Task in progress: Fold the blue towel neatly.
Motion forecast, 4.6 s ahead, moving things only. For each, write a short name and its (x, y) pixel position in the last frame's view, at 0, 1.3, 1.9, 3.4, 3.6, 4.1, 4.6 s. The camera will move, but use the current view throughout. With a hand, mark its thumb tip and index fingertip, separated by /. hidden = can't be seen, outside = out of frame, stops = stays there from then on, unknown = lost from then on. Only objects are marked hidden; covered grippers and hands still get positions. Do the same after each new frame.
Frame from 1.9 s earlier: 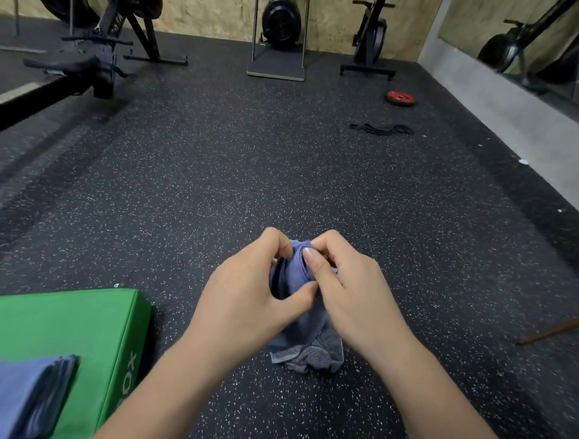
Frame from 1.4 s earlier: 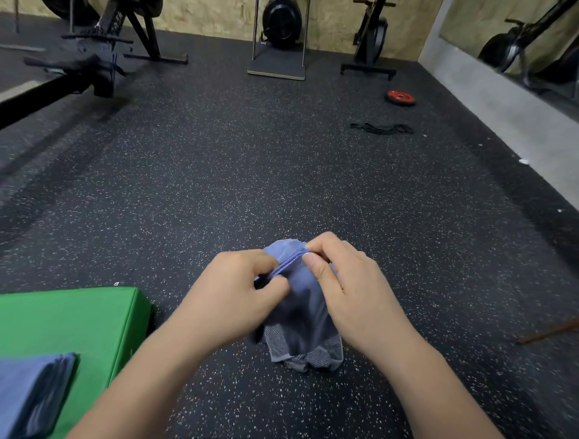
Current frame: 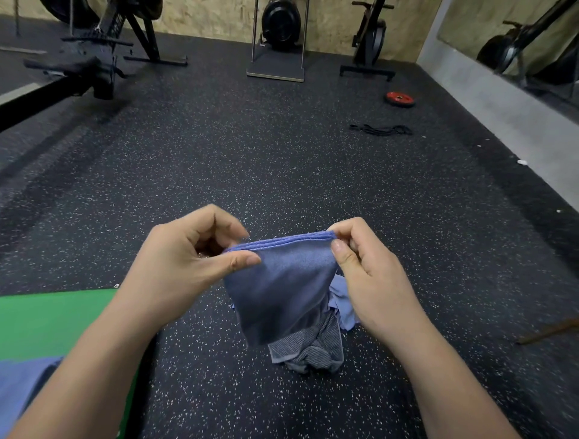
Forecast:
blue towel: (280, 285) (313, 295) (306, 258) (318, 259) (313, 257) (297, 253) (298, 263)
left hand: (255, 260)/(239, 246) (276, 312)/(266, 302) (228, 240)/(223, 221) (238, 289)/(224, 291) (228, 267)/(228, 241) (200, 227)/(210, 228) (197, 222)/(206, 235)
right hand: (338, 241)/(328, 247) (345, 236)/(340, 241) (397, 211)/(393, 224) (404, 212)/(401, 226) (409, 216)/(402, 228) (403, 216)/(397, 232) (393, 217)/(389, 241)

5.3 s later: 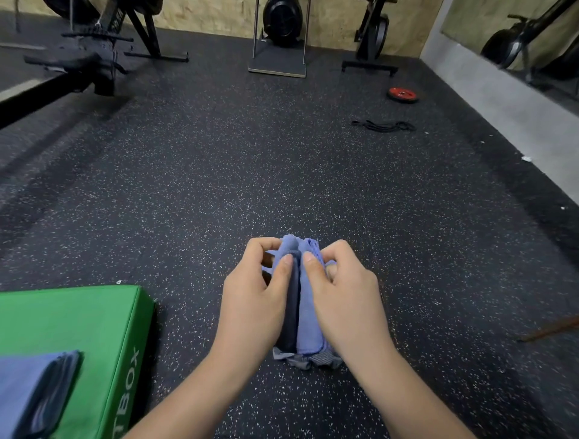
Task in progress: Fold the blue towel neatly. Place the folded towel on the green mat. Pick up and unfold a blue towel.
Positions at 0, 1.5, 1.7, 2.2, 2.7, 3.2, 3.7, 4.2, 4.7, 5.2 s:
blue towel: (299, 294) (250, 270) (228, 266) (120, 276) outside outside outside outside hidden hidden
left hand: (286, 256)/(286, 250) (225, 247)/(215, 250) (221, 253)/(230, 245) (114, 288)/(110, 257) outside outside outside (158, 348)/(161, 342) (265, 342)/(272, 335) (295, 355)/(296, 337)
right hand: (310, 254)/(322, 271) (286, 240)/(296, 245) (270, 235)/(282, 240) (177, 244)/(195, 251) outside outside outside (230, 349)/(228, 353) (308, 352)/(306, 356) (339, 332)/(343, 327)

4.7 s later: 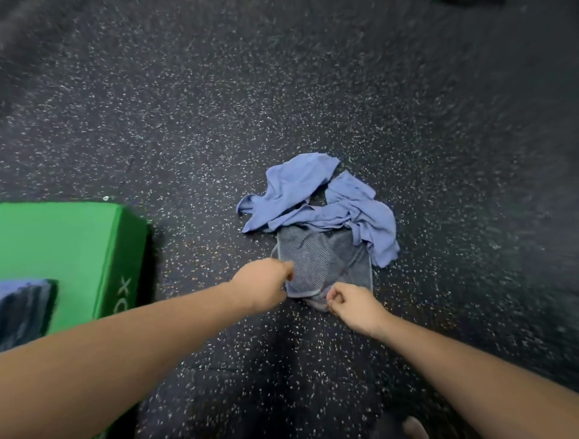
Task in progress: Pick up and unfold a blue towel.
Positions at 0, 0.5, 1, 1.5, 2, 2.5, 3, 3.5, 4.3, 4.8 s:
blue towel: (360, 218) (360, 218) (366, 221) (372, 234) (394, 245) (381, 277) (316, 251) (297, 235) (286, 274) (325, 338)
left hand: (278, 286)/(287, 277) (313, 297)/(316, 277) (315, 301)/(317, 274) (372, 243)/(375, 231) (434, 176)/(440, 179) (560, 95)/(546, 139) (215, 2)/(226, 52) outside (170, 36)/(180, 68) (425, 208)/(445, 226)
right hand: (332, 300)/(329, 304) (370, 275)/(375, 269) (383, 263)/(385, 265) (390, 236)/(398, 244) (465, 174)/(465, 202) (536, 274)/(560, 281) (510, 300)/(535, 319) (549, 254)/(566, 326) (575, 308)/(554, 261) (502, 352)/(508, 343)

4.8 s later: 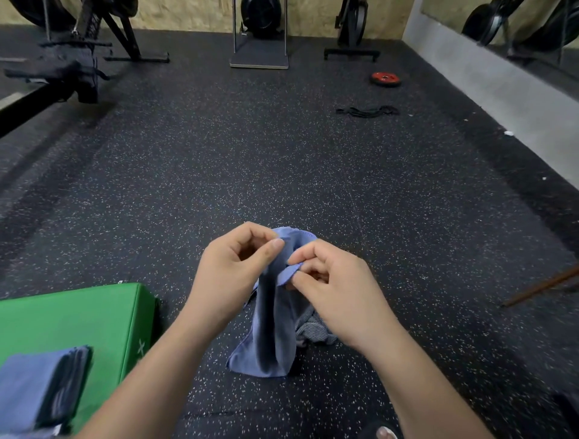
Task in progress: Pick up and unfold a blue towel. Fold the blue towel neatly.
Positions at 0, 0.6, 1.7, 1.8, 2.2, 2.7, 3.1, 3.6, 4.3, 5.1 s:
blue towel: (274, 312) (280, 306) (288, 276) (288, 276) (284, 296) (301, 310) (295, 319) (283, 313) (283, 312) (302, 277)
left hand: (276, 244)/(279, 247) (282, 247)/(287, 246) (244, 218)/(249, 211) (250, 219)/(255, 212) (289, 250)/(295, 241) (295, 275)/(287, 268) (290, 274)/(287, 268) (269, 269)/(270, 263) (278, 287)/(274, 278) (236, 271)/(240, 267)
right hand: (299, 276)/(293, 270) (297, 243)/(304, 257) (336, 231)/(340, 220) (334, 233)/(338, 204) (295, 256)/(297, 246) (310, 247)/(311, 254) (296, 250)/(297, 261) (284, 254)/(286, 263) (285, 243)/(286, 253) (338, 214)/(336, 216)

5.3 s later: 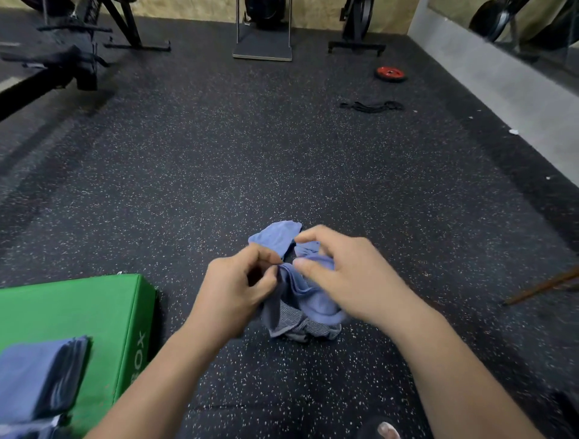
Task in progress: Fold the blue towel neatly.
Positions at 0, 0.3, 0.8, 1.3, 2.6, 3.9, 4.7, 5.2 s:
blue towel: (303, 290) (303, 316) (276, 304) (283, 276) (312, 275) (300, 326) (308, 291) (314, 289)
left hand: (271, 271)/(277, 267) (279, 277)/(282, 272) (262, 276)/(265, 275) (240, 263)/(239, 260) (257, 298)/(254, 301) (269, 311)/(263, 312) (252, 274)/(234, 283) (247, 279)/(243, 272)
right hand: (300, 260)/(298, 242) (294, 276)/(294, 277) (287, 276)/(300, 281) (319, 253)/(327, 257) (381, 224)/(386, 237) (308, 284)/(316, 288) (332, 259)/(333, 266) (335, 251)/(332, 255)

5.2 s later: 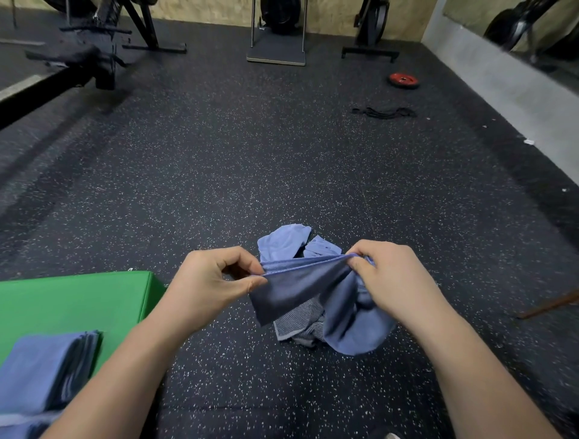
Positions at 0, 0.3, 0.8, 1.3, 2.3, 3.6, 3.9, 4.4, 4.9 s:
blue towel: (330, 294) (332, 293) (316, 302) (297, 324) (291, 305) (308, 294) (305, 295) (300, 288) (322, 287)
left hand: (264, 282)/(261, 274) (262, 273)/(246, 276) (266, 263)/(251, 264) (285, 278)/(292, 272) (283, 277)/(293, 261) (280, 298)/(272, 298) (264, 285)/(249, 289) (266, 288)/(251, 288) (290, 299)/(315, 306)
right hand: (352, 257)/(348, 261) (353, 258)/(347, 260) (336, 272)/(335, 271) (305, 285)/(306, 270) (303, 277)/(294, 269) (323, 254)/(323, 260) (335, 257)/(339, 261) (346, 253)/(347, 258) (357, 245)/(356, 251)

